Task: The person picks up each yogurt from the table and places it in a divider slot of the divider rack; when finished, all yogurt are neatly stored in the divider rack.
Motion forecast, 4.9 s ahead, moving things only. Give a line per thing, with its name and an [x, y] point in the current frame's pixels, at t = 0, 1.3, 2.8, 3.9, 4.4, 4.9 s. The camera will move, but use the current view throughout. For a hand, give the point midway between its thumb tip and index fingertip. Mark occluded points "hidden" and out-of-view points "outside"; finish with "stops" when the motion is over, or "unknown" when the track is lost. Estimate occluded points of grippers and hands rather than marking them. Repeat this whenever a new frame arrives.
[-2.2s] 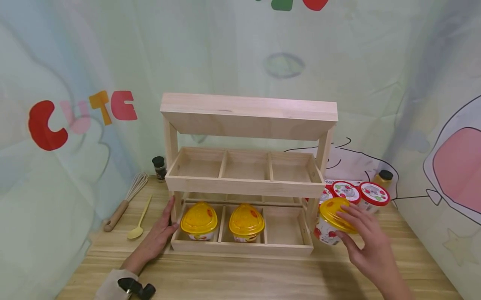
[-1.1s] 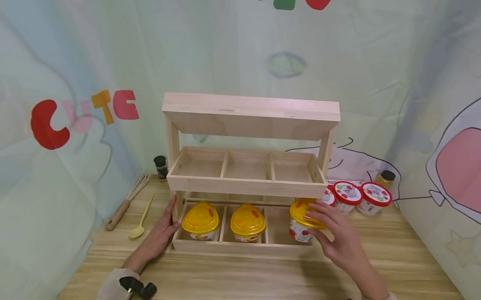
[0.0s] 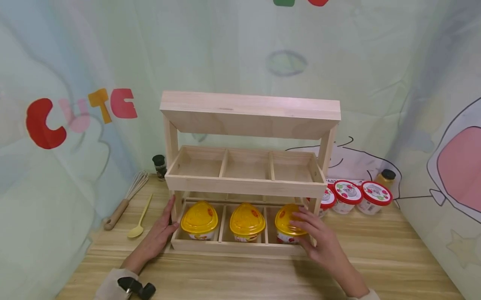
right hand: [284, 231] [313, 217] [310, 200] [308, 200] [310, 197] [312, 194]

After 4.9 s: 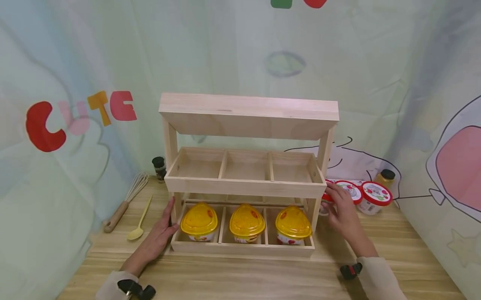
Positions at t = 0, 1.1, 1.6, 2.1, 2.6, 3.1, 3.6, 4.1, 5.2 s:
white yogurt cup with red lid: [326, 197] [337, 192] [342, 188] [348, 182] [354, 178] [352, 173] [347, 166] [335, 163] [305, 157]
right hand: [312, 195] [325, 190] [331, 188] [338, 185] [343, 182] [342, 176] [337, 172] [325, 167] [294, 160]

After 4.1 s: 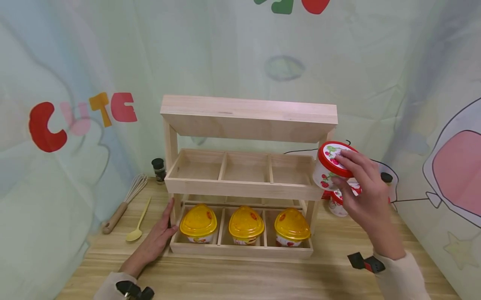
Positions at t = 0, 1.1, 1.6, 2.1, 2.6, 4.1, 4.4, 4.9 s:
white yogurt cup with red lid: [334, 165] [304, 159] [288, 159] [275, 157] [262, 156] [226, 149] [222, 149] [208, 152]
right hand: [324, 169] [294, 162] [279, 162] [264, 162] [252, 160] [217, 154] [213, 153] [201, 155]

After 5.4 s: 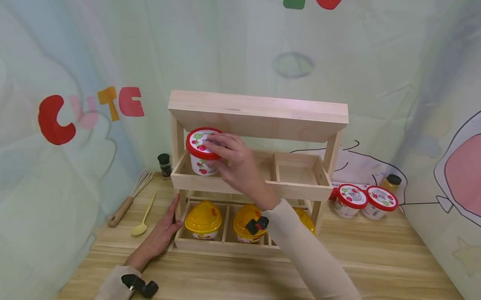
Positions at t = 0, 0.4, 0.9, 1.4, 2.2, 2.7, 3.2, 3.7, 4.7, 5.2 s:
right hand: [198, 154] [196, 155] [194, 160] [192, 166] [202, 164] [220, 165] [241, 164] [260, 163] [295, 166] [308, 169]

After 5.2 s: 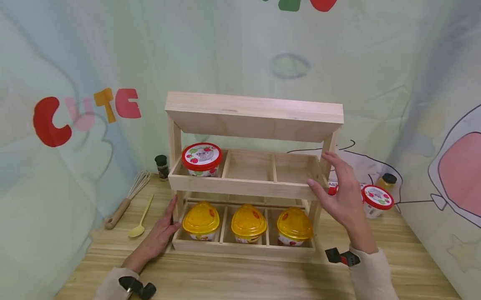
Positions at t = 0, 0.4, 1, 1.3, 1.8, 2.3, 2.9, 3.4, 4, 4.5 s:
right hand: [305, 169] [321, 174] [331, 182] [332, 186] [333, 190] [333, 192] [330, 193] [326, 196] [328, 199] [332, 199]

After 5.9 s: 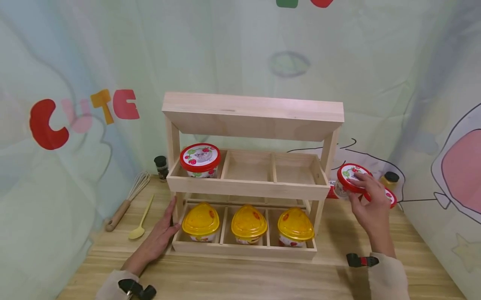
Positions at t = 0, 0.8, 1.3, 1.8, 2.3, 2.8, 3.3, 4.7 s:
white yogurt cup with red lid: [352, 182] [362, 170] [361, 164] [361, 160] [354, 158] [332, 156] [314, 153] [261, 153]
right hand: [339, 186] [352, 174] [352, 171] [353, 168] [348, 167] [326, 166] [308, 163] [255, 159]

